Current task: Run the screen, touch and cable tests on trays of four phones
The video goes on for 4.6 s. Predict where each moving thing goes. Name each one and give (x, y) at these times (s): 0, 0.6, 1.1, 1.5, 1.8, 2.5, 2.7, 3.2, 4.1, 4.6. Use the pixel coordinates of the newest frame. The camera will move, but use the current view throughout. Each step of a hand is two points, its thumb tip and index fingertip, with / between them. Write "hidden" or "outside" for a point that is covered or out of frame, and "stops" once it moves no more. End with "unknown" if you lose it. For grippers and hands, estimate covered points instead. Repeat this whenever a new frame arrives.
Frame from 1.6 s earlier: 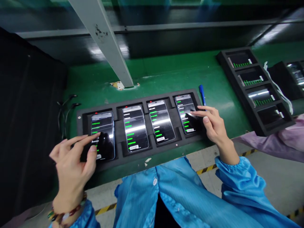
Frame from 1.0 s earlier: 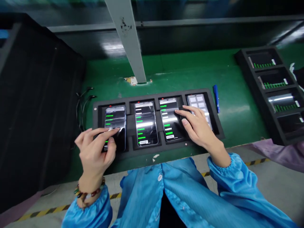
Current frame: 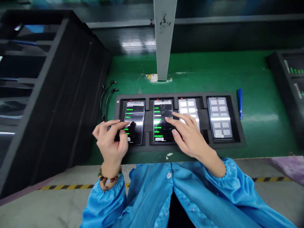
left hand: (122, 129)/(128, 124) (121, 132)/(129, 125) (124, 137)/(131, 131) (120, 119)/(125, 109) (123, 117)/(128, 105) (126, 133)/(127, 119) (125, 137)/(127, 124) (121, 154)/(126, 142) (135, 153)/(144, 144) (133, 154)/(142, 144)
right hand: (174, 130)/(166, 121) (187, 128)/(177, 117) (213, 125)/(202, 114) (181, 115)/(171, 107) (164, 109)/(156, 102) (162, 117)/(153, 113) (161, 113)/(153, 106) (166, 148)/(153, 143) (183, 147)/(172, 141) (179, 150)/(166, 143)

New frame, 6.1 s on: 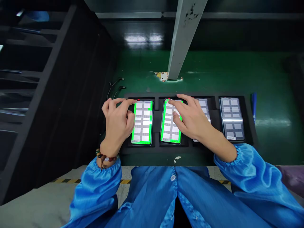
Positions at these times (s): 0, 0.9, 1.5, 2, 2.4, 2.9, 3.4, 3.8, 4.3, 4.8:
left hand: (130, 112)/(138, 103) (138, 118)/(146, 110) (130, 152)/(139, 145) (139, 124)/(145, 110) (133, 124)/(139, 113) (145, 122)/(151, 111) (134, 118)/(139, 107) (134, 112)/(140, 103) (143, 121)/(153, 112) (142, 125)/(151, 115)
right hand: (175, 113)/(168, 104) (182, 117)/(171, 112) (185, 152)/(170, 148) (181, 119)/(173, 109) (173, 121)/(164, 113) (188, 120)/(179, 111) (172, 113)/(164, 105) (180, 110)/(171, 103) (188, 133)/(178, 121) (183, 129)/(173, 118)

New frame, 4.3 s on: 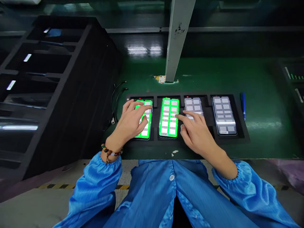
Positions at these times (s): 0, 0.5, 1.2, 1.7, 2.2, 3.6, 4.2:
left hand: (143, 118)/(152, 110) (142, 120)/(150, 112) (144, 124)/(152, 115) (131, 123)/(136, 116) (136, 129)/(144, 120) (142, 134)/(150, 125) (142, 136)/(149, 126)
right hand: (183, 127)/(174, 117) (179, 123)/(170, 114) (176, 122)/(167, 114) (182, 122)/(174, 114) (181, 127)/(171, 119) (183, 133)/(173, 123) (182, 133)/(172, 123)

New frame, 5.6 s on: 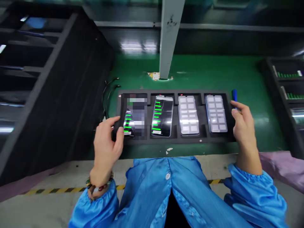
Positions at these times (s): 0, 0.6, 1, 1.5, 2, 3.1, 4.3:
black foam tray holding four phones: (176, 117) (171, 122) stops
left hand: (120, 130)/(118, 119) (173, 111)/(179, 103) (175, 118)/(180, 110) (176, 140)/(181, 131) (178, 153)/(185, 143) (169, 145)/(183, 143) (181, 146)/(193, 144)
right hand: (233, 111)/(231, 104) (213, 113)/(205, 105) (215, 122)/(207, 113) (218, 145)/(208, 135) (221, 153)/(211, 144) (228, 153)/(221, 143) (236, 153)/(228, 143)

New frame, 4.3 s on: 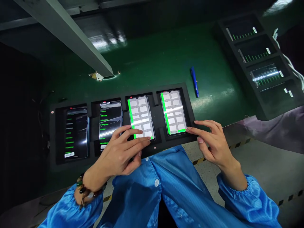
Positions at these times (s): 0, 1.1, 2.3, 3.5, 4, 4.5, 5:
left hand: (138, 150)/(151, 144) (140, 128)/(151, 115) (128, 115)/(133, 101) (135, 125)/(141, 112) (136, 153)/(146, 141) (130, 150)/(139, 139) (146, 143)/(155, 137)
right hand: (199, 137)/(189, 130) (190, 114)/(180, 104) (179, 99)/(170, 92) (181, 114)/(171, 105) (192, 138)/(177, 130) (189, 135)/(173, 127) (199, 132)/(185, 123)

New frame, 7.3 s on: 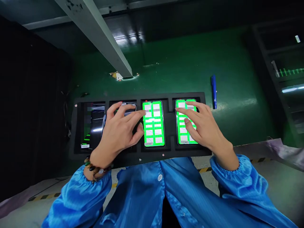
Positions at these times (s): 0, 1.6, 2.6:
left hand: (141, 125)/(148, 114) outside (35, 189)/(26, 167)
right hand: (187, 120)/(176, 110) (68, 112)/(78, 105) (215, 111)/(207, 104)

